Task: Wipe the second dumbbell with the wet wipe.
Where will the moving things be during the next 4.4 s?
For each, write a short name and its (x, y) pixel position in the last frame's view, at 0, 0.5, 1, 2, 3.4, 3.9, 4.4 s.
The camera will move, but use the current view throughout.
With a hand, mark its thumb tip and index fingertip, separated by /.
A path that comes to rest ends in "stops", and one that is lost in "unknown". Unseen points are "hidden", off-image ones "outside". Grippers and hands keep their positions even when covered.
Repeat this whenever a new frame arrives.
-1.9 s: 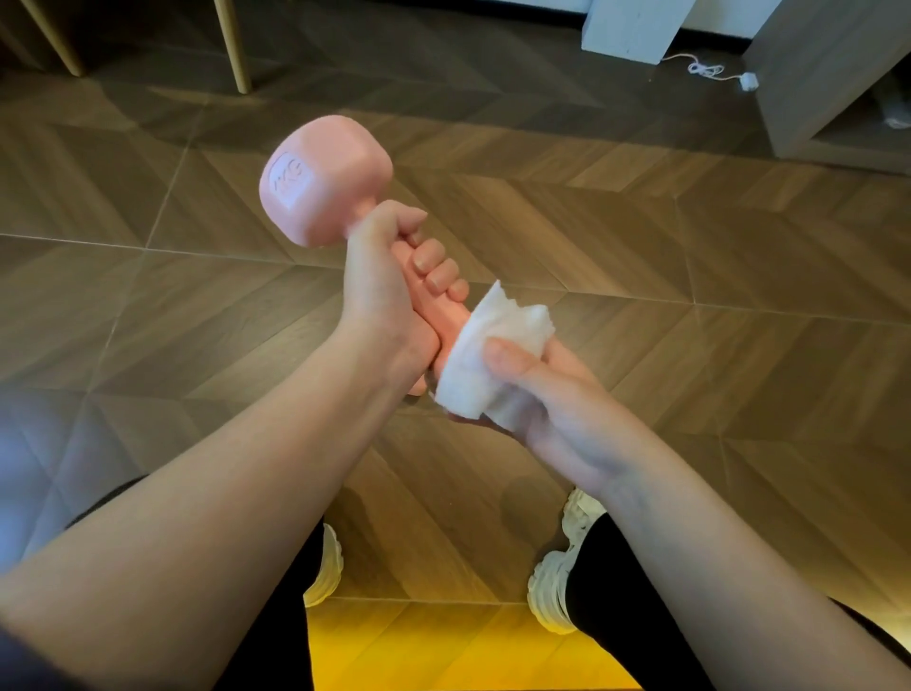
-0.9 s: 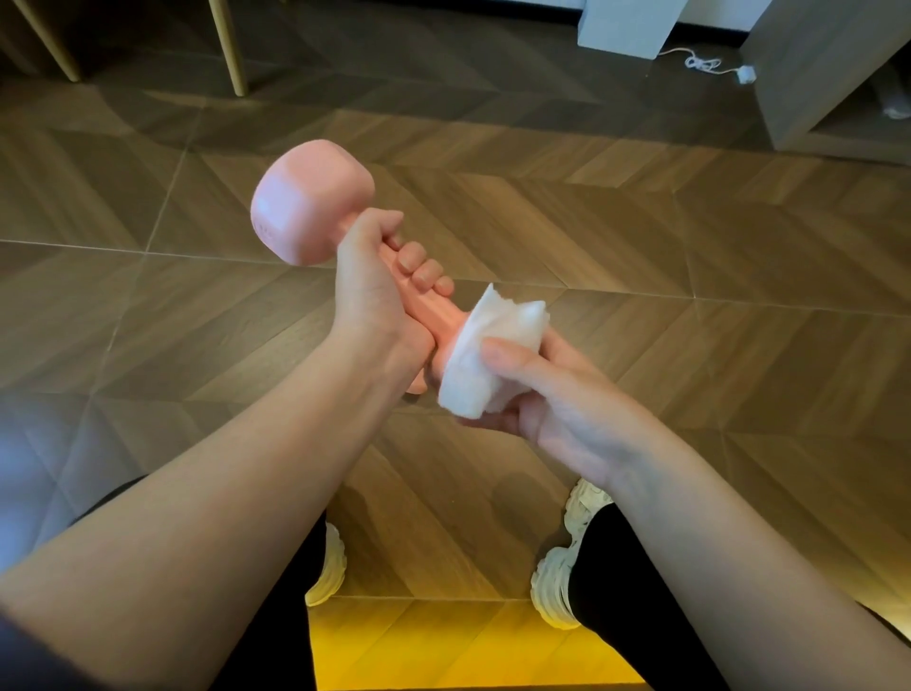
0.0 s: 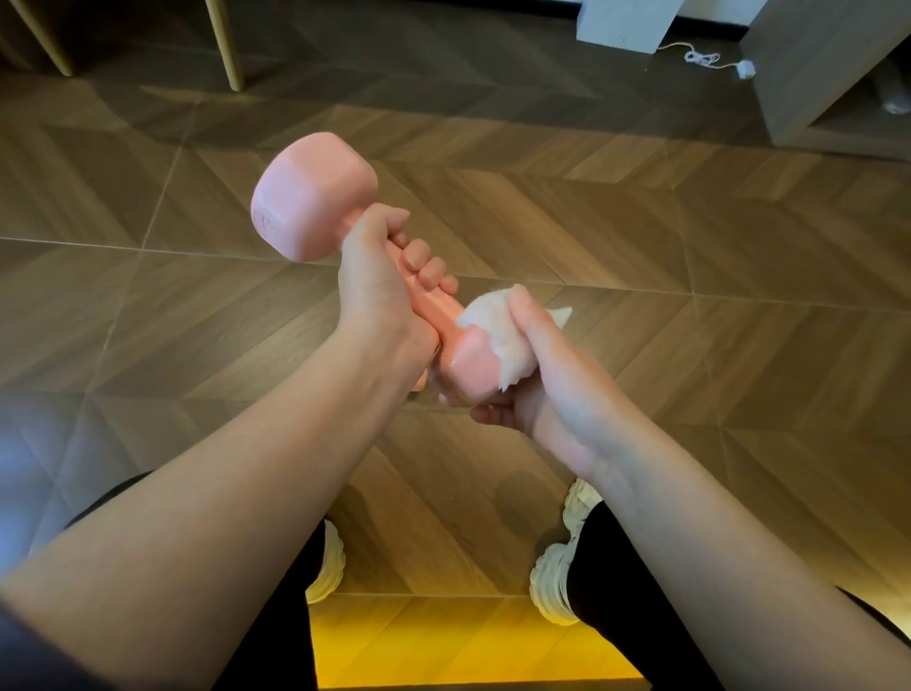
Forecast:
white wet wipe: (510, 332) (495, 358) (492, 346) (484, 362) (495, 357) (490, 358) (498, 348)
left hand: (414, 218)/(396, 245) (435, 214)/(415, 238) (429, 220)/(406, 244) (423, 217)/(402, 242) (421, 233)/(404, 255) (421, 240)/(400, 264) (423, 227)/(406, 251)
right hand: (499, 289)/(455, 323) (480, 330)/(470, 306) (474, 320)/(469, 312) (477, 331)/(432, 348) (493, 329)/(466, 325) (483, 332)/(463, 329) (500, 314)/(469, 317)

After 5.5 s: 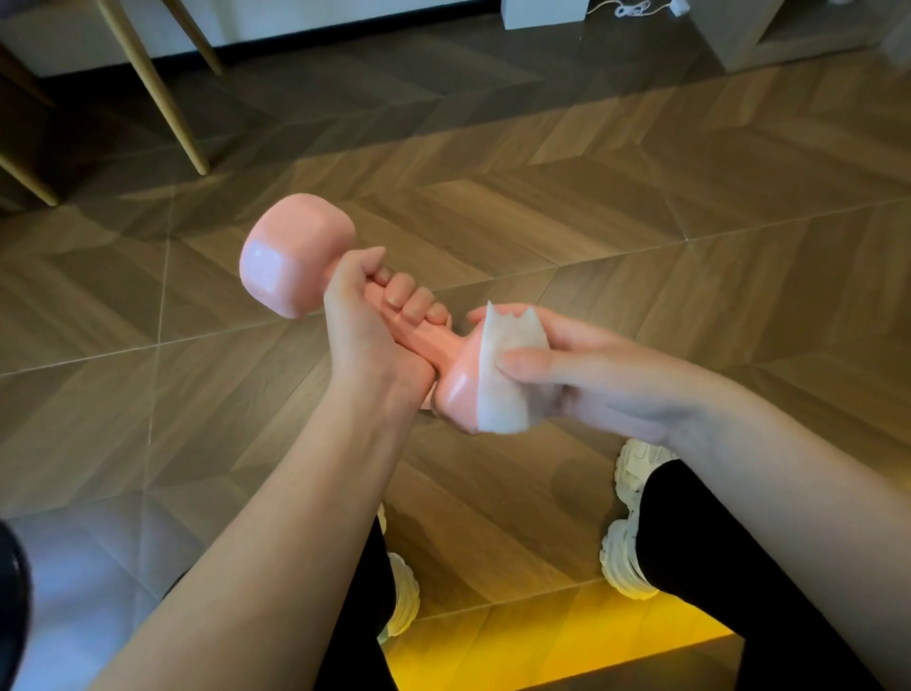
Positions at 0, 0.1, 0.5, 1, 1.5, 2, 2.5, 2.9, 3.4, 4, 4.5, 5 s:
white wet wipe: (510, 369) (497, 381) (503, 355) (517, 353) (527, 350) (529, 352) (495, 365) (495, 361) (489, 362) (498, 371) (491, 382) (495, 391)
left hand: (390, 254)/(379, 285) (391, 258)/(379, 290) (376, 248)/(368, 282) (384, 254)/(373, 284) (388, 253)/(378, 285) (403, 265)/(393, 292) (389, 259)/(384, 293) (407, 262)/(396, 293) (406, 265)/(395, 294) (412, 271)/(399, 295) (408, 272)/(395, 297) (407, 272)/(392, 300)
right hand: (499, 360)/(471, 324) (485, 378)/(465, 329) (490, 348)/(445, 371) (497, 327)/(459, 334) (510, 328)/(465, 333) (506, 320)/(471, 338) (478, 345)/(457, 347) (473, 336)/(457, 338) (469, 348)/(459, 342) (486, 353)/(479, 332) (483, 377)/(472, 339) (486, 381)/(463, 345)

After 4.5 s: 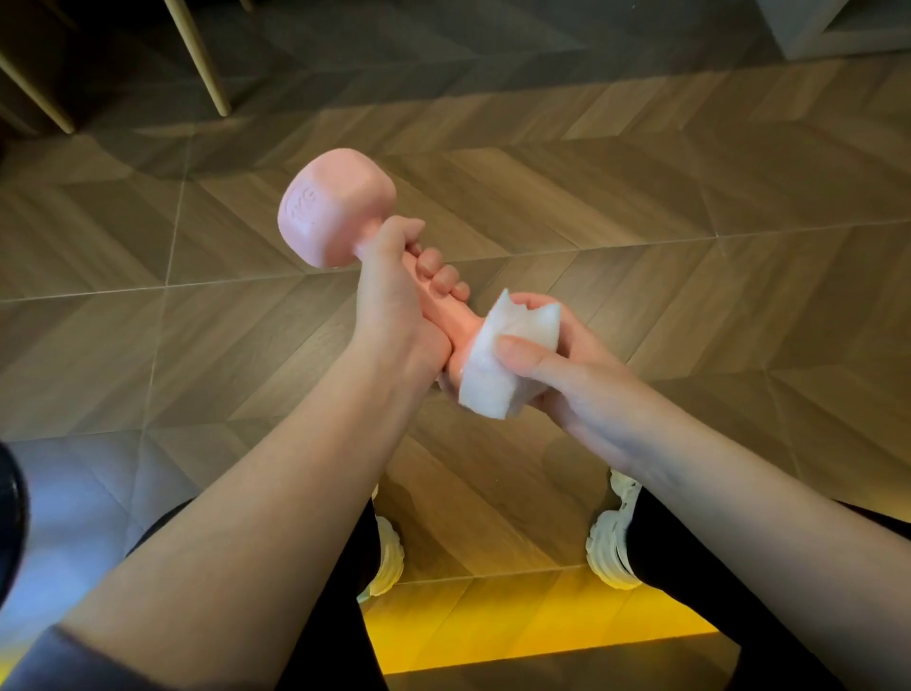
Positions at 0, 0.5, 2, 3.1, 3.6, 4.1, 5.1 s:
pink dumbbell: (421, 284) (420, 290) (419, 274) (406, 269) (396, 267) (396, 264) (446, 288)
white wet wipe: (505, 353) (509, 363) (510, 348) (542, 288) (530, 279) (526, 264) (518, 360)
left hand: (429, 229)/(413, 253) (429, 229)/(410, 256) (426, 213)/(408, 245) (391, 202)/(390, 235) (382, 199)/(381, 237) (381, 196)/(380, 233) (476, 223)/(458, 260)
right hand: (498, 346)/(490, 306) (502, 350)/(480, 311) (496, 324)/(484, 310) (554, 286)/(526, 290) (467, 394)/(508, 261) (463, 387)/(520, 264) (487, 422)/(482, 352)

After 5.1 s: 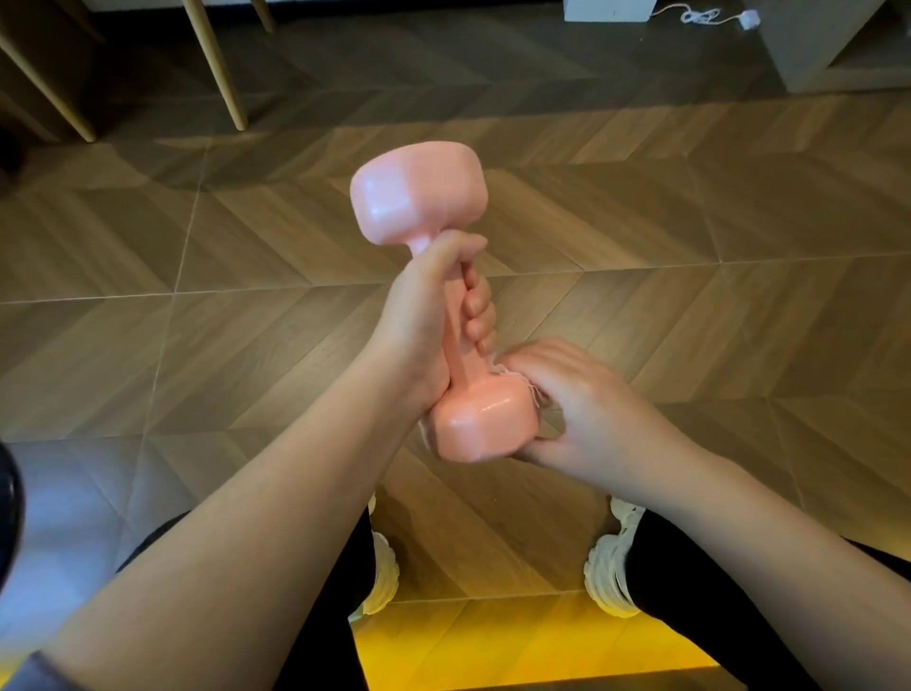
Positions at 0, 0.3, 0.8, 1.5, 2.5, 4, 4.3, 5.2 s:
pink dumbbell: (453, 309) (459, 315) (460, 321) (461, 331) (473, 313) (448, 317) (449, 322) (464, 314)
left hand: (484, 248)/(466, 283) (491, 250)/(474, 283) (498, 245)/(475, 282) (504, 289)/(480, 296) (510, 268)/(498, 287) (487, 244)/(463, 272) (487, 257)/(461, 284) (510, 256)/(488, 283)
right hand: (488, 444)/(486, 373) (494, 449)/(494, 385) (493, 452)/(500, 393) (486, 454)/(507, 397) (505, 441)/(527, 385) (497, 437)/(497, 376) (499, 429)/(501, 373) (503, 428)/(500, 383)

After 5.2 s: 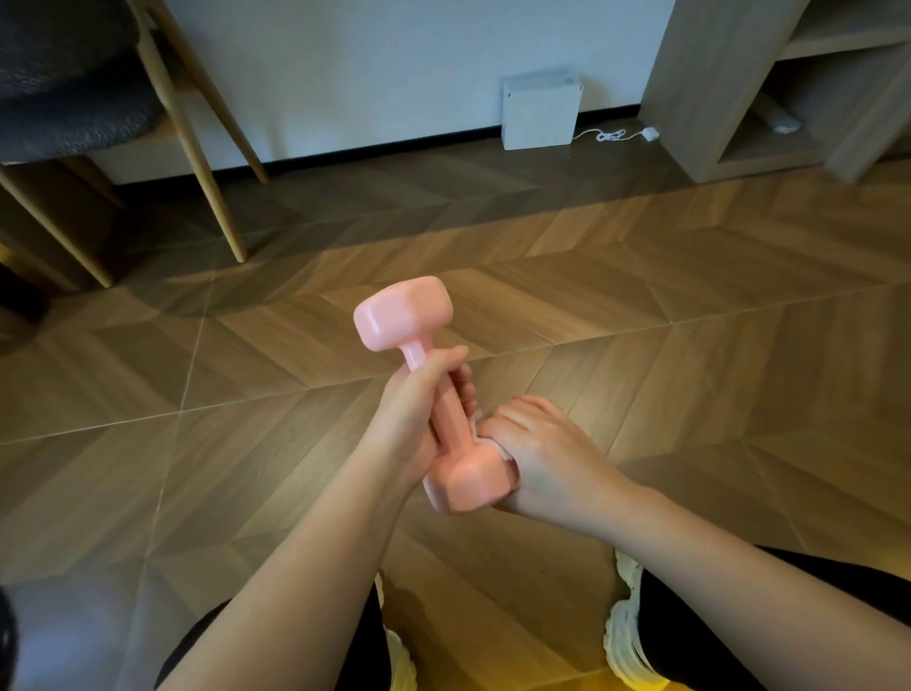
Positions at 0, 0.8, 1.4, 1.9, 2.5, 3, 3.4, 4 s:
pink dumbbell: (440, 398) (432, 439) (457, 451) (462, 460) (474, 474) (473, 473) (470, 467) (472, 455)
white wet wipe: (492, 443) (543, 411) (530, 359) (525, 376) (524, 369) (530, 368) (527, 376) (534, 348)
left hand: (469, 349)/(456, 371) (476, 381)/(468, 396) (517, 423)/(499, 421) (527, 426)/(507, 442) (527, 424)/(503, 463) (511, 403)/(496, 459) (498, 388)/(502, 442) (488, 375)/(489, 436)
right hand: (486, 491)/(478, 451) (547, 400)/(533, 408) (541, 373)/(514, 357) (542, 386)/(509, 381) (544, 383)/(511, 374) (547, 379)/(517, 371) (548, 378)/(515, 360) (550, 368)/(517, 350)

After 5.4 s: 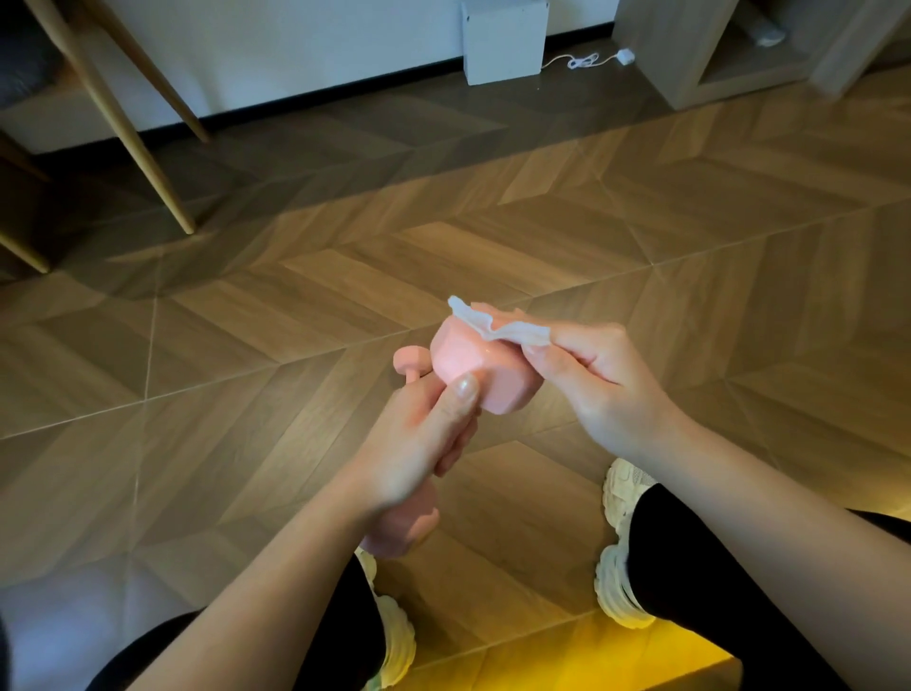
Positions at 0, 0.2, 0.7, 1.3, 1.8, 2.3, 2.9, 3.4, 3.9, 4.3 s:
pink dumbbell: (441, 439) (430, 429) (429, 434) (410, 420) (437, 407) (363, 374) (357, 355) (367, 358) (368, 362) (358, 355)
white wet wipe: (497, 326) (515, 323) (518, 336) (510, 332) (488, 342) (465, 352) (444, 381) (453, 398) (448, 416) (459, 383)
left hand: (478, 373)/(472, 429) (453, 352)/(445, 418) (460, 359)/(451, 417) (498, 417)/(470, 411) (502, 449)/(458, 406) (352, 307)/(343, 336) (351, 296)/(335, 332) (354, 304)/(342, 333) (361, 311)/(345, 340) (349, 303)/(337, 337)
right hand: (521, 337)/(481, 328) (541, 334)/(507, 324) (540, 348)/(501, 338) (512, 355)/(481, 371) (491, 401)/(494, 397) (421, 409)/(434, 375) (451, 347)/(415, 380) (448, 381)/(422, 394) (434, 412)/(428, 369) (451, 359)/(422, 374)

